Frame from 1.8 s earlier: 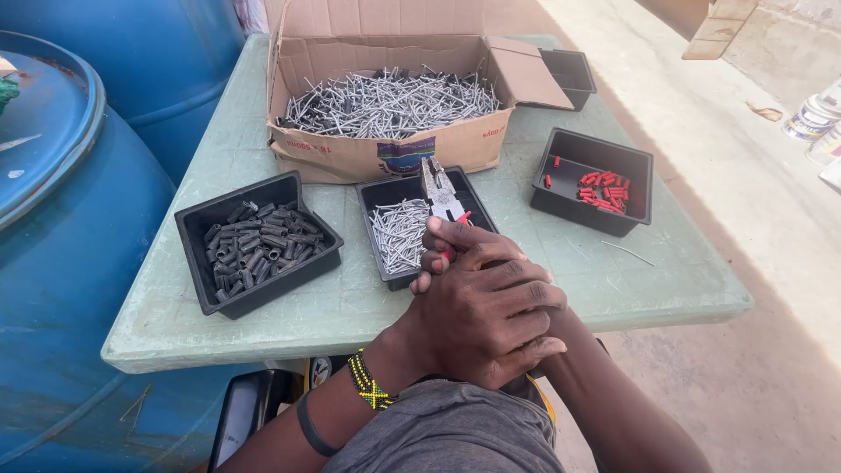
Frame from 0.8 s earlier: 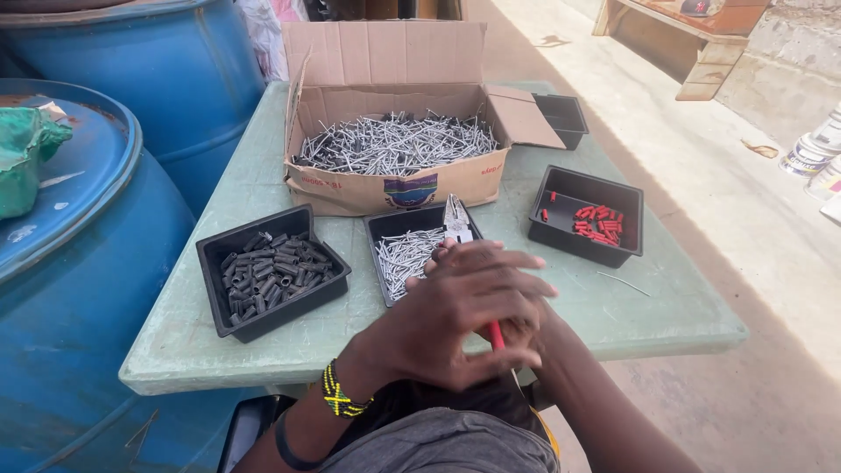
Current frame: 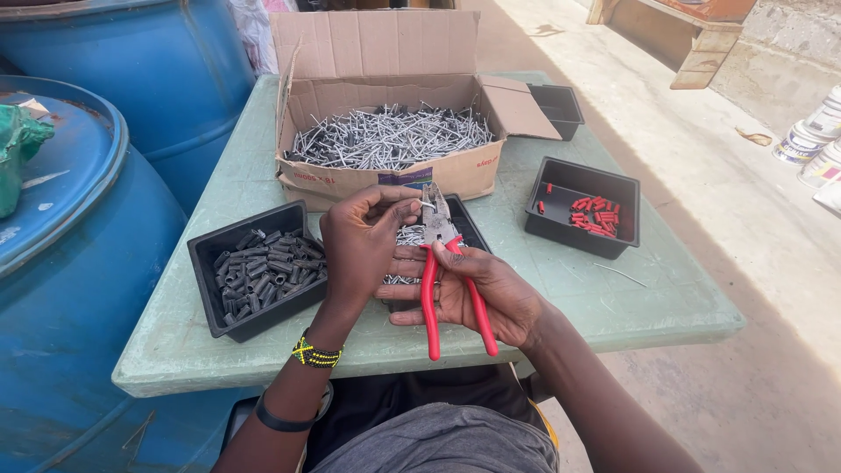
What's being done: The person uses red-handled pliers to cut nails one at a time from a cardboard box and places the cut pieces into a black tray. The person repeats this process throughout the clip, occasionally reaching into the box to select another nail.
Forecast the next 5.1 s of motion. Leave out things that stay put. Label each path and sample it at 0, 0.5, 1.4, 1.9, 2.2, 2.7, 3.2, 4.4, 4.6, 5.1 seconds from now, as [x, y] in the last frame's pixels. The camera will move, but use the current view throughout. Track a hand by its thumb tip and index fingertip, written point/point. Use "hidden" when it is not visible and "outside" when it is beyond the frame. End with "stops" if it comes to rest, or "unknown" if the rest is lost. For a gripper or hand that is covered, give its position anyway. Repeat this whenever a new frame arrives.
red-handled pliers: [444, 252] [439, 255] [462, 245] [459, 247] [462, 249] [460, 252] [459, 253] [468, 239] [454, 245] [442, 251]
silver nail: [426, 204] [403, 189] hidden hidden hidden hidden hidden hidden hidden hidden
silver nail: hidden hidden hidden hidden hidden hidden [425, 202] [444, 194] [435, 200] [427, 210]
left hand: [417, 201]/[420, 198] [388, 190]/[392, 173] [392, 122]/[388, 126] [397, 119]/[401, 122] [398, 119]/[400, 126] [392, 140]/[396, 142] [394, 204]/[399, 206] [537, 336]/[525, 322] [548, 370]/[519, 340] [567, 415]/[534, 354]
right hand: [427, 243]/[385, 256] [434, 243]/[384, 260] [458, 232]/[412, 249] [453, 239]/[413, 255] [456, 241]/[415, 259] [454, 248]/[417, 252] [448, 249]/[417, 253] [462, 235]/[431, 247] [450, 236]/[412, 251] [437, 244]/[449, 272]

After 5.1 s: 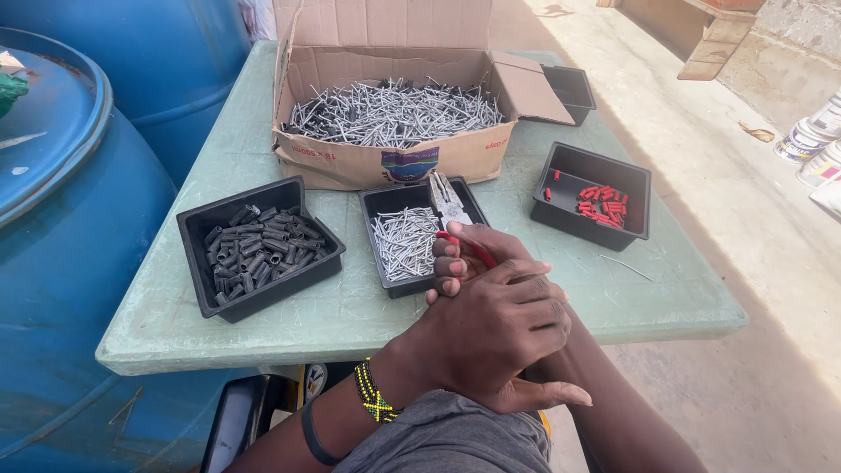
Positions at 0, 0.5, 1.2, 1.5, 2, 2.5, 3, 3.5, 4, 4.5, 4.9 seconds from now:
red-handled pliers: [457, 231] [454, 232] [456, 230] [454, 230] [474, 220] [470, 232] [472, 239] [471, 241] [450, 233] [464, 238] [449, 242]
silver nail: [440, 188] [439, 190] [442, 187] [427, 177] [456, 168] [453, 184] [459, 188] [457, 189] [425, 186] [444, 188] [429, 192]
left hand: [588, 405]/[551, 341] [588, 376]/[522, 351] [595, 367]/[518, 353] [584, 366]/[535, 351] [536, 331]/[556, 342] [554, 384]/[541, 332] [570, 423]/[513, 354] [568, 413]/[521, 368] [569, 383]/[507, 336] [569, 400]/[520, 362] [588, 388]/[515, 363]
right hand: [449, 224]/[460, 254] [441, 222]/[455, 253] [445, 222]/[456, 255] [457, 215]/[437, 242] [470, 209]/[472, 240] [448, 231]/[483, 256] [445, 233]/[485, 268] [449, 233]/[480, 275] [441, 224]/[433, 244] [441, 232]/[463, 261] [429, 237]/[456, 266]

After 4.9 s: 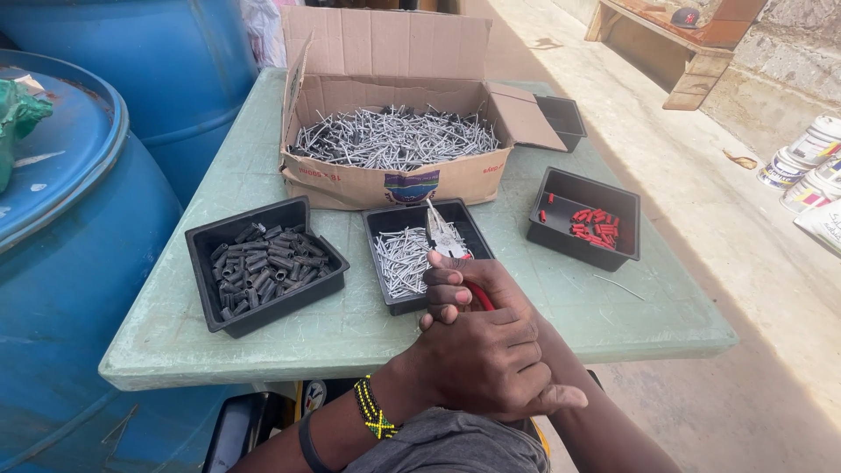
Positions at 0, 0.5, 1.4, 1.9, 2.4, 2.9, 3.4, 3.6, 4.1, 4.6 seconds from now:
red-handled pliers: [452, 259] [446, 238] [463, 235] [470, 231] [528, 210] [582, 228] [560, 238] [521, 231] [479, 258] [483, 254]
silver nail: [434, 212] [420, 195] [434, 194] [439, 189] hidden hidden hidden hidden hidden hidden
silver nail: hidden hidden hidden hidden hidden hidden [448, 86] [459, 91] [449, 191] [448, 205]
left hand: [586, 400]/[516, 376] [538, 334]/[513, 325] [428, 197]/[426, 192] [433, 201]/[427, 202] [411, 116]/[403, 129] [421, 113]/[430, 119] [436, 89]/[438, 87] [443, 93]/[449, 83] [424, 208]/[426, 190] [426, 220]/[423, 222]
right hand: [432, 254]/[459, 282] [454, 247]/[431, 255] [467, 283]/[414, 239] [475, 270]/[422, 231] [535, 243]/[479, 200] [588, 268]/[535, 226] [562, 270]/[517, 235] [520, 259]/[485, 228] [481, 289]/[446, 260] [485, 288]/[449, 256]

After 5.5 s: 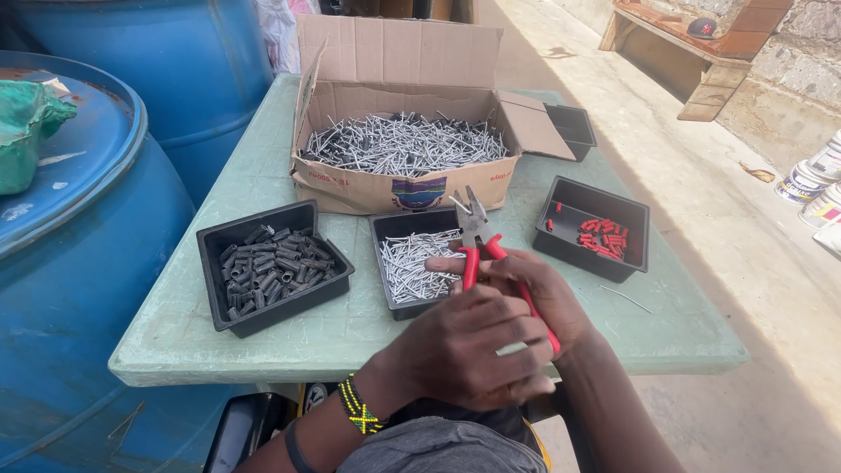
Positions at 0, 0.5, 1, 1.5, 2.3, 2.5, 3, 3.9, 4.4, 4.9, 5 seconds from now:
red-handled pliers: [482, 248] [460, 264] [445, 274] [441, 265] [454, 257] [455, 256] [457, 251] [477, 249] [520, 276] [509, 272] [508, 269]
silver nail: [460, 204] [443, 226] [422, 229] [414, 221] [437, 217] [436, 216] [431, 203] hidden hidden hidden hidden
left hand: [554, 379]/[543, 355] [576, 417]/[548, 360] [593, 452]/[522, 401] [569, 403]/[514, 394] [424, 217]/[441, 207] [420, 214]/[433, 212] [421, 201]/[424, 210] [412, 214]/[406, 240] [476, 103]/[483, 93] [482, 106]/[494, 103] [479, 102]/[489, 98]
right hand: [487, 258]/[461, 272] [456, 266]/[444, 280] [450, 271]/[443, 297] [439, 263]/[441, 287] [436, 265]/[413, 270] [443, 262]/[415, 263] [454, 252]/[407, 254] [492, 239]/[435, 253] [532, 275]/[479, 296] [512, 274]/[473, 284] [509, 273]/[472, 281]

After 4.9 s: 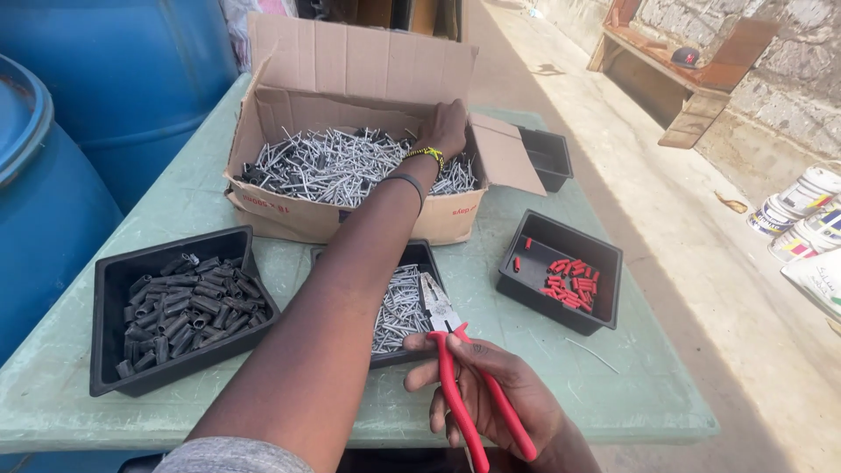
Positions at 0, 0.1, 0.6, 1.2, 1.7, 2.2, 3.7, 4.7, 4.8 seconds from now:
red-handled pliers: [448, 336] [448, 333] [443, 325] [401, 326] [386, 316] [399, 304] [365, 283] [375, 286] [374, 285]
silver nail: hidden hidden [451, 91] [378, 262] [363, 272] [365, 249] [352, 227] [361, 238] [361, 238]
left hand: [449, 128]/[462, 125] [446, 124]/[458, 120] [439, 71]/[432, 69] [362, 265]/[351, 265] [346, 268]/[346, 267] [331, 255]/[326, 240] [422, 428]/[441, 399] [356, 250]/[350, 243] [361, 250]/[354, 246]
right hand: [451, 341]/[406, 347] [448, 338]/[406, 344] [440, 339]/[399, 324] [393, 334]/[365, 330] [364, 320]/[345, 316] [382, 303]/[359, 310] [367, 273]/[353, 310] [357, 284]/[317, 295] [360, 279]/[315, 294]

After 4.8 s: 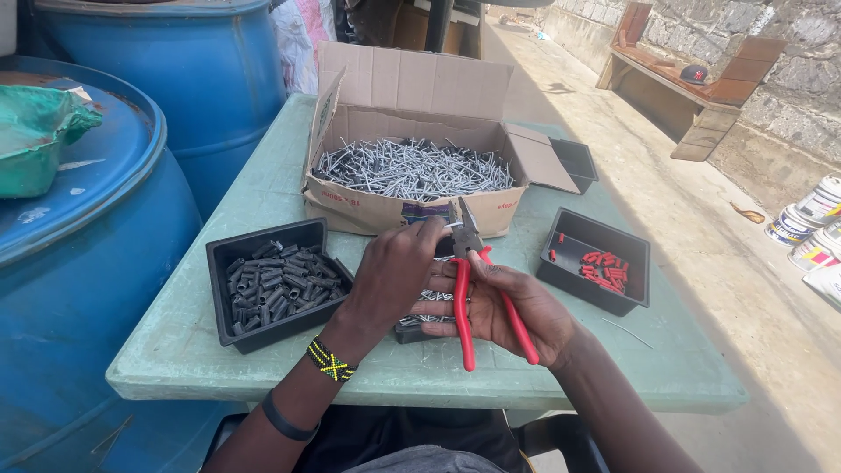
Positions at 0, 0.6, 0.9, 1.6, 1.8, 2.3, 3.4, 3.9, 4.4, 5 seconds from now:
red-handled pliers: [472, 259] [470, 261] [488, 275] [483, 265] [486, 264] [479, 261] [544, 243] [522, 255] [528, 254] [518, 261]
silver nail: [452, 225] [453, 226] [468, 244] [434, 248] hidden hidden hidden hidden hidden hidden
left hand: [445, 238]/[438, 235] [445, 230]/[435, 257] [430, 244]/[417, 272] [433, 229]/[422, 262] [408, 221]/[402, 252] [412, 231]/[419, 226] [371, 154]/[374, 159] [376, 166]/[383, 162] [355, 186]/[369, 160] [372, 183]/[382, 182]
right hand: [462, 253]/[422, 268] [463, 254]/[421, 270] [478, 296]/[480, 316] [481, 266]/[442, 282] [495, 255]/[437, 276] [495, 251]/[425, 264] [556, 245]/[504, 243] [526, 256]/[479, 252] [530, 254]/[490, 245] [520, 266]/[475, 252]

